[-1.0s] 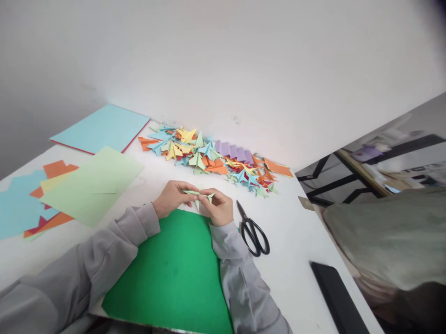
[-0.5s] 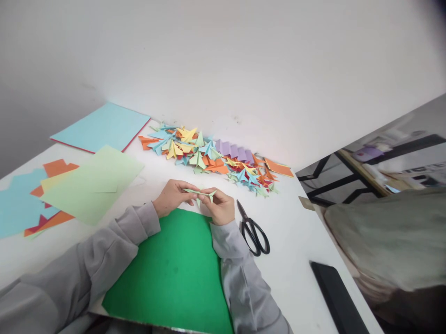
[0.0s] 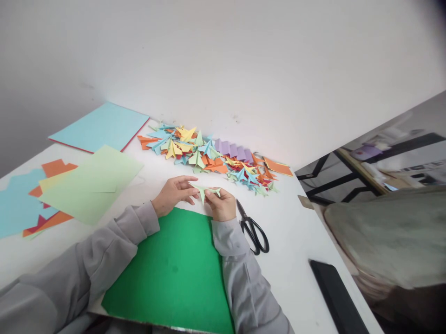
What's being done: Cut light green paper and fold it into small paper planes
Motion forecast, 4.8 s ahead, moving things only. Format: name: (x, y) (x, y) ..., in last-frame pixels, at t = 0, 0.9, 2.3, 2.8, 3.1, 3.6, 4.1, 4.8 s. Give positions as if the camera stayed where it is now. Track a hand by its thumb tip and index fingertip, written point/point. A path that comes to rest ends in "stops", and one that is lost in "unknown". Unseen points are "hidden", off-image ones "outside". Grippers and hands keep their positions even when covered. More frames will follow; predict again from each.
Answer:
small light green paper plane: (204, 191) (199, 193) (196, 191) (195, 188) (195, 188) (193, 186) (194, 187) (198, 195)
left hand: (200, 192)/(199, 182) (201, 193)/(198, 190) (198, 194)/(197, 193) (194, 189)/(193, 189) (193, 189)/(193, 188) (193, 187)/(192, 186) (194, 188)/(192, 186) (199, 199)/(196, 195)
right hand: (206, 191)/(206, 190) (200, 194)/(201, 192) (211, 188)/(206, 190) (212, 188)/(207, 194) (207, 191)/(207, 199) (210, 189)/(207, 194) (208, 192)/(207, 192) (197, 197)/(200, 198)

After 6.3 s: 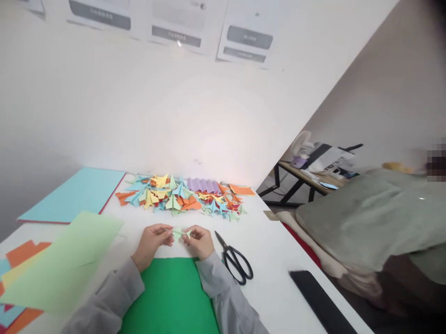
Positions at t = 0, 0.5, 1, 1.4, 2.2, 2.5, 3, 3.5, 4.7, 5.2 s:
small light green paper plane: (178, 233) (188, 234) (212, 212) (225, 200) hidden hidden hidden hidden hidden hidden
light green paper sheet: (64, 261) (64, 261) (64, 261) (64, 261) (64, 261) (64, 261) (64, 261) (64, 261) (77, 224) (52, 215)
left hand: (174, 232)/(174, 230) (176, 230)/(175, 226) (188, 257)/(183, 263) (188, 255)/(185, 261) unknown
right hand: (182, 235)/(185, 234) (192, 236)/(196, 236) unknown

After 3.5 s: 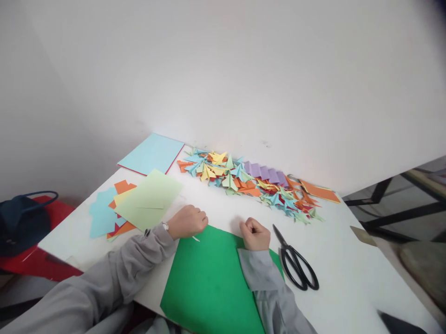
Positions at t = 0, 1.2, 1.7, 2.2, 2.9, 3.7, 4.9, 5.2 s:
light green paper sheet: (148, 199) (154, 175) (143, 163) (230, 227) (235, 216) (232, 223) (232, 214) (232, 217)
left hand: (203, 220)/(201, 223) (156, 177)/(157, 168) (143, 164)/(136, 153) (224, 253)/(229, 252) (208, 215)/(216, 211) (219, 226)/(224, 209) (218, 211)/(214, 198) (219, 211)/(217, 211)

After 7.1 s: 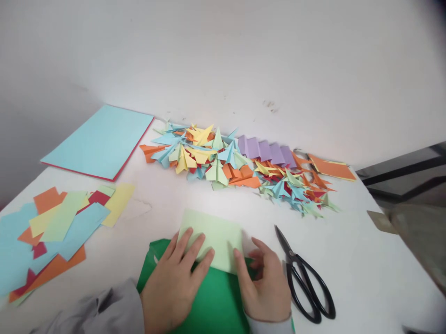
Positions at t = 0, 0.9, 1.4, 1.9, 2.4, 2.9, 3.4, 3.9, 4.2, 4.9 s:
left hand: (192, 272)/(214, 252) (203, 267)/(215, 253) (199, 268)/(213, 253) (198, 267)/(214, 253) (199, 266)/(213, 252) (198, 267)/(215, 253) (199, 273)/(215, 255) stops
right hand: (239, 252)/(253, 238) (234, 242)/(244, 225) (234, 247)/(242, 230) (234, 248)/(242, 231) (236, 246)/(243, 231) (236, 246)/(244, 230) (236, 250)/(242, 236) stops

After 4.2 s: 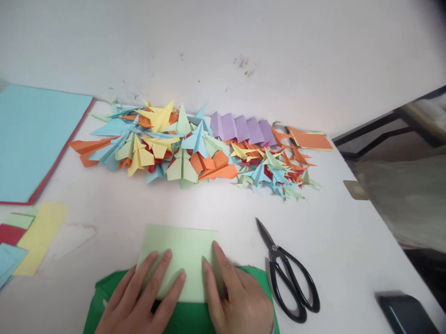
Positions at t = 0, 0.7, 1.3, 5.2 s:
left hand: (164, 303)/(184, 276) (164, 304)/(183, 278) (164, 305)/(183, 277) (160, 295)/(176, 268)

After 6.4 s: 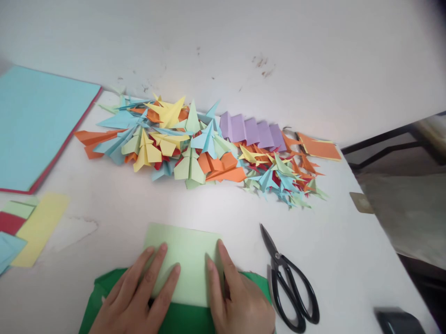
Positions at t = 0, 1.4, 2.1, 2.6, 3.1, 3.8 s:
left hand: (160, 300)/(179, 271) (158, 298)/(180, 270) (159, 297)/(178, 269) (166, 298)/(178, 269) (159, 278)/(172, 260) (163, 289)/(172, 252)
right hand: (213, 264)/(221, 244) (213, 265)/(221, 245) (204, 268)/(216, 243) (201, 269)/(211, 243) (195, 271)/(212, 242) (191, 261)/(207, 238)

